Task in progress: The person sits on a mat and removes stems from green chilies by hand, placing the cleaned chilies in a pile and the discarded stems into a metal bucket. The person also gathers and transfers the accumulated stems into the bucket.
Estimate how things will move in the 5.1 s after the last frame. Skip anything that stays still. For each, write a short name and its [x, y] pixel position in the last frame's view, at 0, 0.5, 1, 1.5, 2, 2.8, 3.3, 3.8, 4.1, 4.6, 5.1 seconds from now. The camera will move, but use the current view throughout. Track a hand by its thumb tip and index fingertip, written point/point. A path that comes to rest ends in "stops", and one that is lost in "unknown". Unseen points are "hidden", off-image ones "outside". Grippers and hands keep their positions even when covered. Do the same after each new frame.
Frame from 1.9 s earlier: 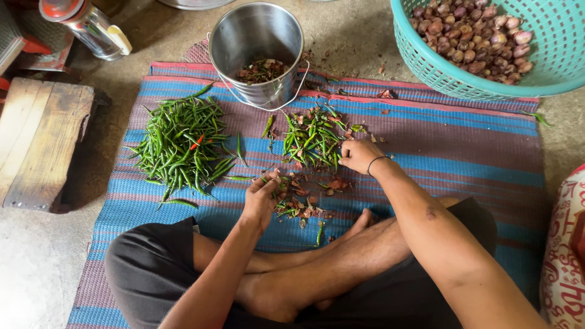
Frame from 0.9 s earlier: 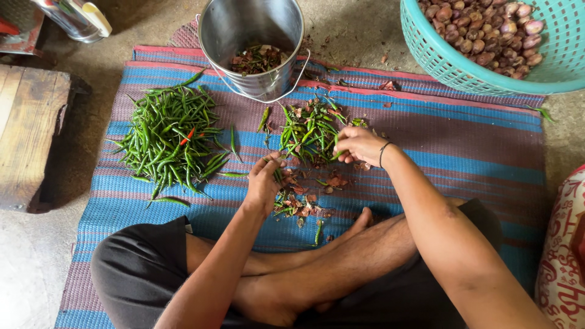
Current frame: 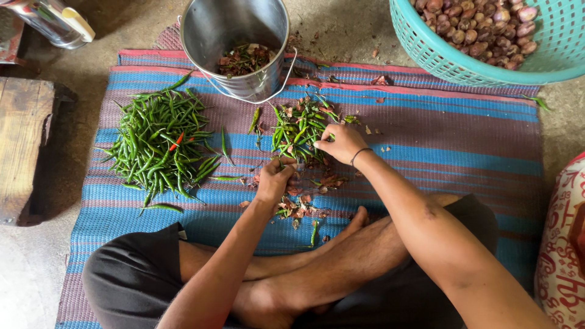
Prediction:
handful of green chilies: [282, 167] [295, 153] [304, 143] [267, 154] [262, 158] [253, 166] [269, 171] [298, 164] [294, 163] [278, 163] [292, 159]
small bunch of green chilies: [329, 139] [331, 135] [343, 114] [322, 134] [348, 103] [328, 123] [337, 125] [344, 107] [340, 109] [337, 126] [320, 121]
left hand: [294, 168]/[295, 164] [303, 152]/[303, 147] [310, 142]/[308, 138] [265, 138]/[272, 144] [292, 151]/[295, 150] [269, 165]/[268, 164] [287, 172]/[286, 171] [301, 168]/[298, 166] [302, 164]/[299, 161] [298, 159]/[299, 160] [265, 136]/[290, 140]
right hand: [317, 147]/[326, 144] [323, 142]/[327, 141] [339, 105]/[334, 106] [312, 144]/[317, 143] [345, 99]/[341, 100] [313, 140]/[307, 131] [324, 126]/[316, 121] [329, 105]/[325, 106] [322, 118]/[320, 120] [318, 134]/[319, 139] [306, 128]/[303, 125]

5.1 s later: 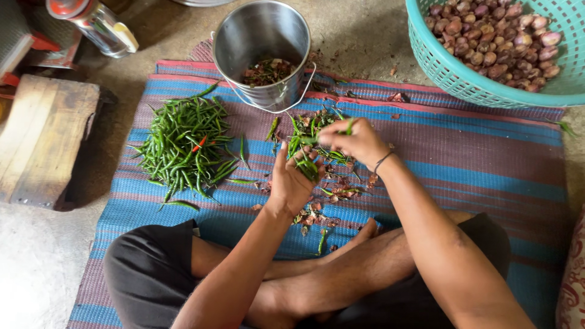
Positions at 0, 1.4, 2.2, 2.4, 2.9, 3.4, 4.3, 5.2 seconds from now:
steel bucket: [262, 55] [262, 55] [262, 55] [262, 55] [262, 55] [262, 55] [264, 51] [300, 68]
handful of green chilies: [307, 168] [315, 154] [290, 63] [274, 97] hidden hidden hidden hidden
left hand: [283, 145]/[306, 150] [309, 128]/[325, 133] [284, 47]/[295, 43] [267, 75]/[278, 80] [173, 108]/[161, 96] [250, 138]/[239, 119] [231, 85]/[228, 82] [294, 91]/[296, 88]
right hand: [322, 140]/[320, 136] [346, 113]/[341, 106] [348, 119]/[346, 120] [357, 112]/[354, 112] [358, 111]/[357, 111] [359, 123]/[358, 124] [336, 113]/[340, 115] [340, 83]/[341, 93]

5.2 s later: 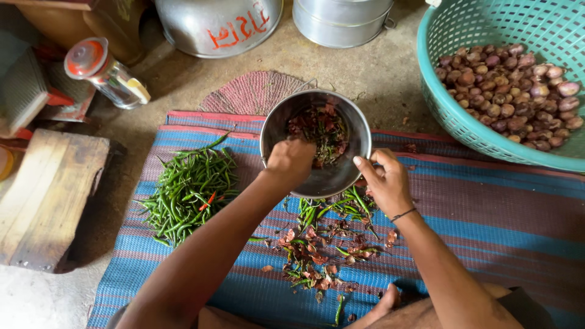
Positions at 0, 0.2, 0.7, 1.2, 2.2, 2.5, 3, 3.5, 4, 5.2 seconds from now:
steel bucket: [315, 143] [318, 146] [324, 141] [333, 131] [335, 115] stops
handful of green chilies: hidden hidden hidden hidden hidden hidden hidden [296, 233] [316, 235] [338, 216]
left hand: [309, 160]/[310, 156] [303, 158]/[304, 154] [301, 164]/[305, 152] [315, 160]/[315, 156] [178, 209]/[172, 207] [267, 202]/[265, 203] [293, 179]/[286, 183] [301, 241]/[298, 227] [313, 214]/[323, 214] [349, 221]/[343, 215]
right hand: [358, 161]/[360, 170] [359, 162]/[360, 173] [367, 159]/[368, 173] [368, 159]/[371, 169] [360, 167]/[362, 164] [360, 167]/[361, 166] [366, 168]/[367, 169] [365, 196]/[362, 191] [357, 214]/[356, 210] [400, 221]/[396, 212]

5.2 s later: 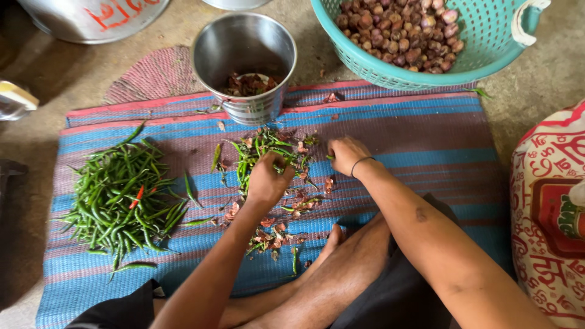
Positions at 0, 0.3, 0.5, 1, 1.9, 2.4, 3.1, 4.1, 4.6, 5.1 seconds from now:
handful of green chilies: [278, 168] [279, 200] [286, 205] [286, 206] [272, 189] [280, 194] hidden [246, 195] [252, 194] [233, 199]
left hand: [289, 170]/[283, 166] [276, 186]/[280, 186] [276, 189]/[291, 189] [287, 188]/[293, 187] [280, 191]/[279, 193] [273, 170]/[282, 177] [264, 177]/[275, 164] [265, 189]/[266, 192] [267, 188]/[266, 189] [247, 195]/[250, 197]
right hand: [336, 160]/[331, 154] [332, 162]/[332, 154] [328, 156]/[329, 152] [322, 159]/[327, 158] [315, 150]/[313, 139] [297, 166]/[299, 164] [310, 162]/[313, 160] [294, 176]/[292, 178] [287, 186]/[299, 181] [298, 180]/[289, 148]

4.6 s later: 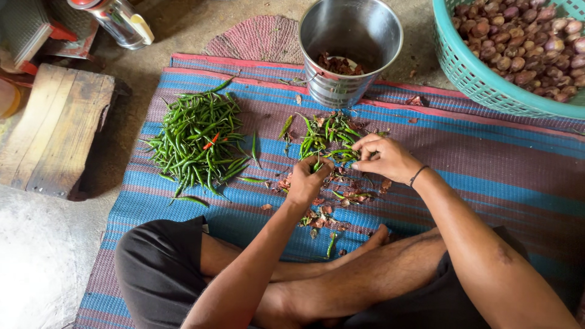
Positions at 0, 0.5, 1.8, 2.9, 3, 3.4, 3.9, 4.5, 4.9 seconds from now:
handful of green chilies: [317, 166] [300, 165] hidden [304, 148] [299, 148] [315, 172] [335, 163] [355, 153] [357, 167]
left hand: [334, 165]/[332, 166] [314, 166]/[315, 168] [300, 127]/[312, 116] [310, 154]/[303, 150] [312, 152]/[307, 152] [320, 162]/[326, 167] [338, 166]/[342, 167] [357, 159]/[360, 161] [359, 170]/[365, 172]
right hand: [354, 169]/[366, 168] [365, 167]/[365, 134] [370, 158]/[367, 145] [374, 152]/[374, 146] [374, 152]/[375, 146] [377, 152]/[374, 144] [361, 161]/[354, 153] [364, 149]/[365, 152] [392, 143]/[389, 132]

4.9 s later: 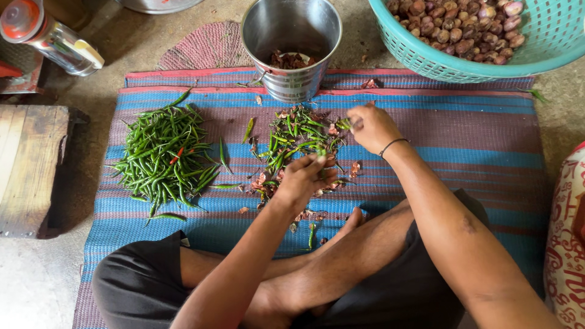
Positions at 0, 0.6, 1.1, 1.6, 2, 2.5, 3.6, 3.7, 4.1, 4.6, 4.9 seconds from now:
slender green chili: [311, 237] [311, 237] [311, 237] [311, 237] [311, 237] [311, 237] hidden hidden [278, 197] [271, 185] hidden
curved green chili: hidden hidden hidden [290, 154] [292, 151] [256, 168] hidden hidden hidden hidden hidden
left hand: [321, 158]/[328, 159] [144, 149]/[140, 134] [198, 158]/[194, 140] [282, 164]/[272, 155] [273, 159]/[273, 158] [256, 172]/[263, 169] [311, 239]/[301, 228] [311, 234]/[302, 226] [274, 192]/[278, 193] [273, 184]/[276, 186] [259, 176]/[259, 182]
right hand: [351, 127]/[347, 117] [348, 136]/[347, 126] [338, 135]/[337, 127] [335, 137]/[333, 130] [335, 138]/[332, 131] [329, 142]/[325, 136] [316, 204]/[317, 196] [314, 204]/[315, 197] [293, 183]/[292, 186] [284, 187]/[281, 179] [305, 196]/[304, 185]

